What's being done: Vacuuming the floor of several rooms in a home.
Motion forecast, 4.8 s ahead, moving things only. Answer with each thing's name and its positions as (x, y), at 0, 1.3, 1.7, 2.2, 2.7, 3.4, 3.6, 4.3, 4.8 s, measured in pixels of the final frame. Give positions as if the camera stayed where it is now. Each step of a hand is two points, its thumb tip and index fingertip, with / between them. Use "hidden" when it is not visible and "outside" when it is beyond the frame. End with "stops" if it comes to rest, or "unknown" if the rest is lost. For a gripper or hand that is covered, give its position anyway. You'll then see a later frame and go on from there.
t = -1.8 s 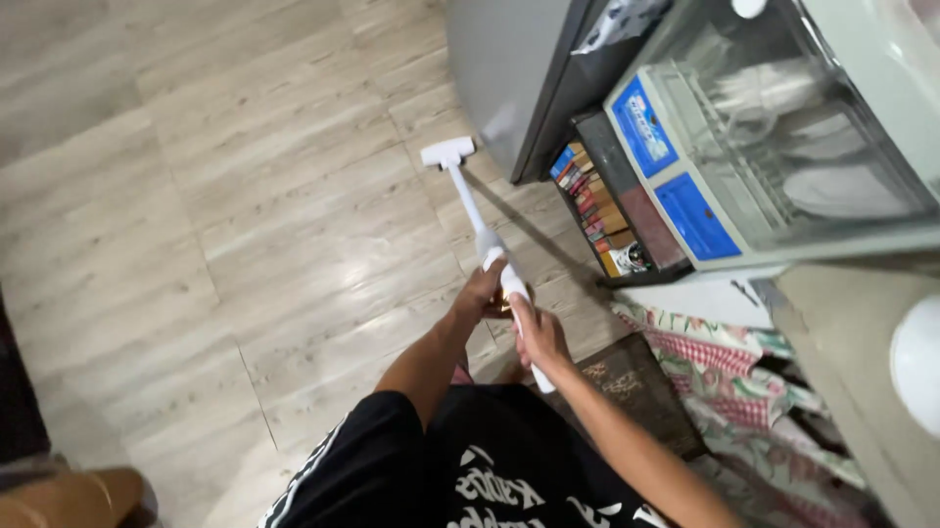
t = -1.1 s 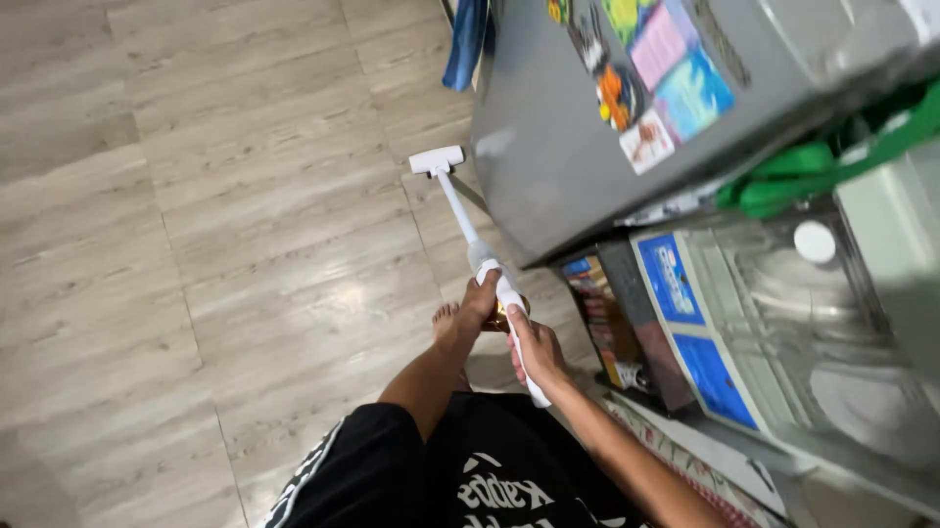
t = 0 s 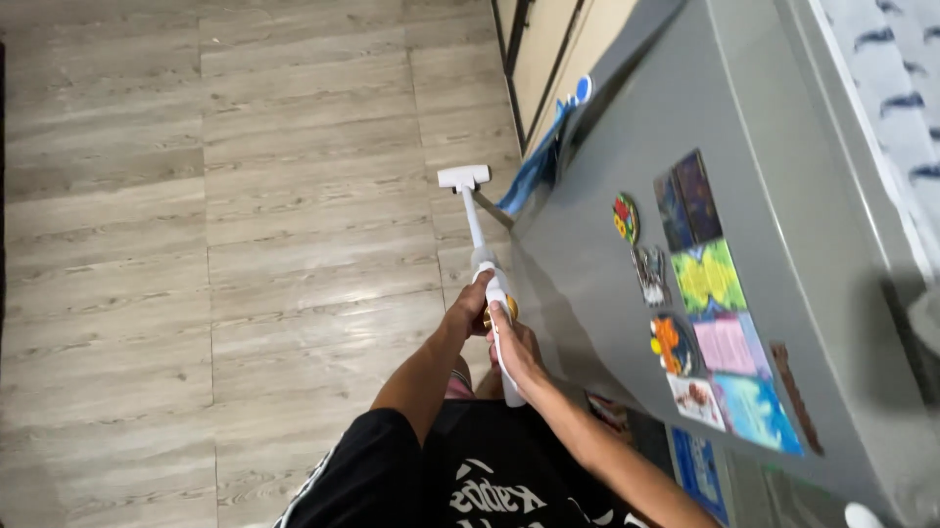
white stick vacuum cleaner: (483, 263) (413, 113) (409, 167) (391, 238) (319, 185) (296, 62) (310, 22) outside outside
left hand: (489, 269)/(500, 291) (426, 141)/(436, 169) (423, 190)/(427, 221) (408, 260)/(408, 286) (340, 206)/(360, 231) (319, 91)/(336, 123) (320, 52)/(341, 85) outside outside
right hand: (497, 304)/(491, 341) (403, 127)/(397, 164) (401, 197)/(387, 230) (373, 291)/(371, 318) (300, 221)/(302, 256) (278, 74)/(280, 113) (286, 17)/(289, 59) outside outside

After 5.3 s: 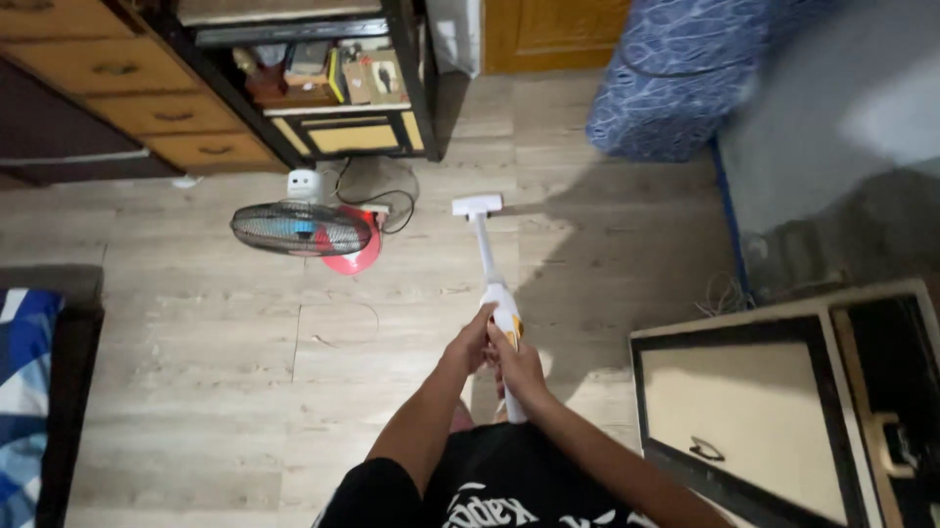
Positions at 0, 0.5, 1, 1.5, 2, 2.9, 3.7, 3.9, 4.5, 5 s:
white stick vacuum cleaner: (495, 289) (486, 180) (453, 90) (449, 47) (465, 25) (459, 38) (460, 163) (444, 214) (444, 267) (530, 236)
left hand: (493, 304)/(509, 326) (485, 200)/(497, 225) (455, 118)/(470, 149) (447, 70)/(462, 102) (455, 54)/(472, 90) (459, 67)/(469, 103) (455, 186)/(451, 221) (438, 231)/(432, 263) (437, 282)/(418, 308) (513, 248)/(485, 271)
right hand: (494, 327)/(489, 356) (485, 195)/(483, 226) (445, 95)/(446, 126) (438, 48)/(437, 83) (452, 21)/(452, 53) (445, 38)/(436, 69) (419, 167)/(405, 190) (393, 217)/(377, 240) (381, 264)/(371, 270) (483, 217)/(452, 218)

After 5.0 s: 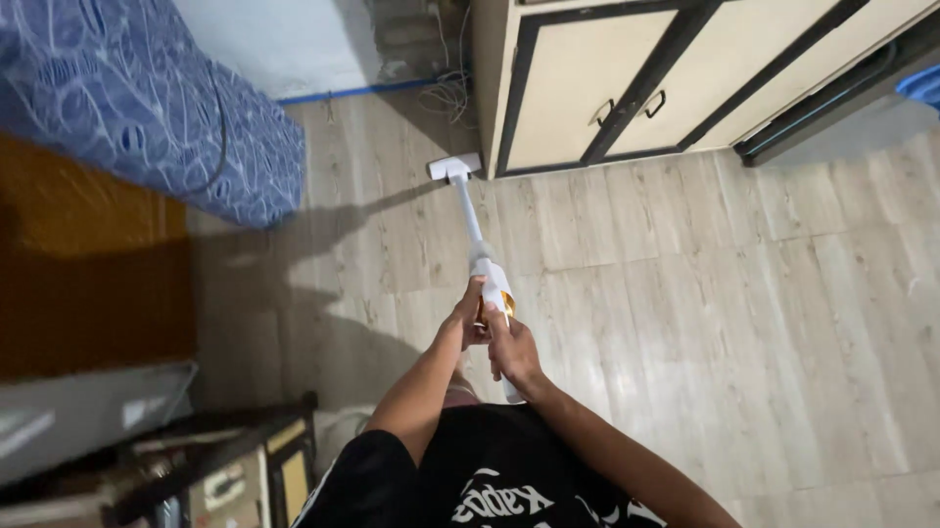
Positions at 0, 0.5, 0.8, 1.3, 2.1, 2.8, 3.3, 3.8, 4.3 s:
white stick vacuum cleaner: (480, 257) (470, 248) (511, 302) (651, 394) (821, 294) outside outside outside outside
left hand: (482, 277)/(500, 305) (474, 262)/(492, 289) (509, 311)/(527, 336) (635, 392)/(640, 415) (786, 309)/(757, 329) outside/(918, 370) outside outside outside
right hand: (494, 304)/(488, 341) (479, 294)/(473, 329) (534, 359)/(526, 391) (698, 472)/(670, 475) (867, 347)/(819, 362) outside outside outside outside

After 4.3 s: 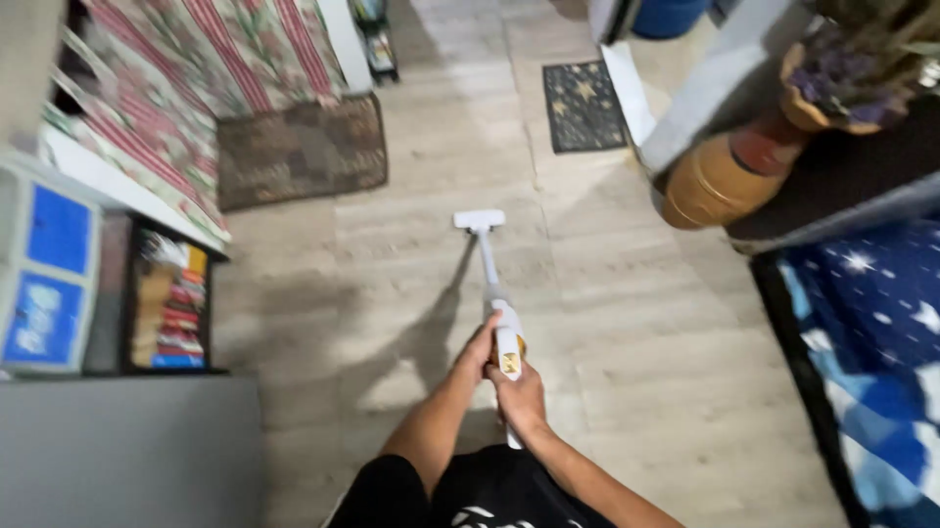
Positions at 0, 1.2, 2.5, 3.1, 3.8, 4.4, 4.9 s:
white stick vacuum cleaner: (496, 301) (509, 11) outside outside outside outside outside
left hand: (498, 309)/(512, 328) (509, 33)/(523, 56) outside outside outside outside outside
right hand: (491, 364)/(498, 366) (511, 16)/(512, 25) outside outside outside outside outside

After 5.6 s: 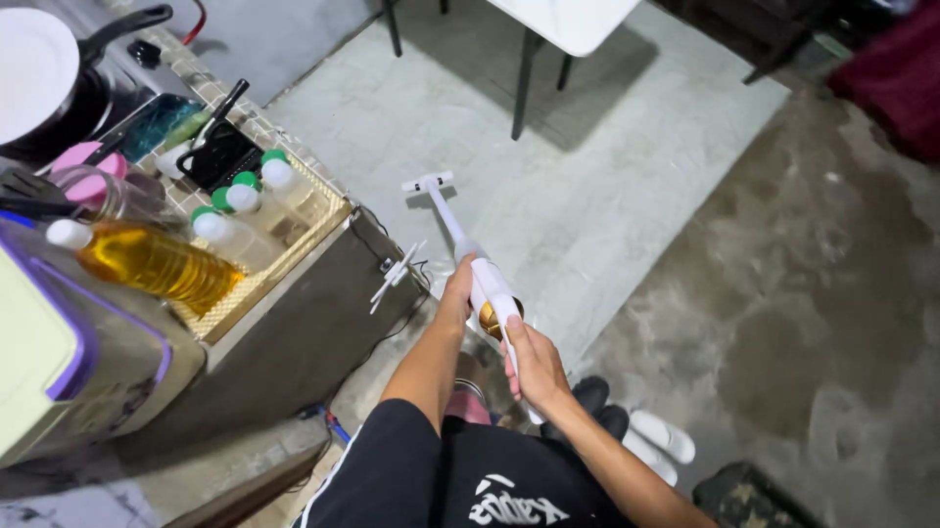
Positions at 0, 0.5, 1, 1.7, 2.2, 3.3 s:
white stick vacuum cleaner: (470, 257) (457, 138) (454, 89) (396, 57) (325, 37) outside
left hand: (470, 249)/(487, 262) (457, 159)/(474, 170) (454, 110)/(470, 121) (402, 79)/(420, 100) (340, 65)/(361, 81) (294, 25)/(313, 44)
right hand: (516, 315)/(501, 349) (506, 147)/(504, 179) (497, 76)/(504, 108) (425, 42)/(442, 57) (339, 11)/(348, 22) outside

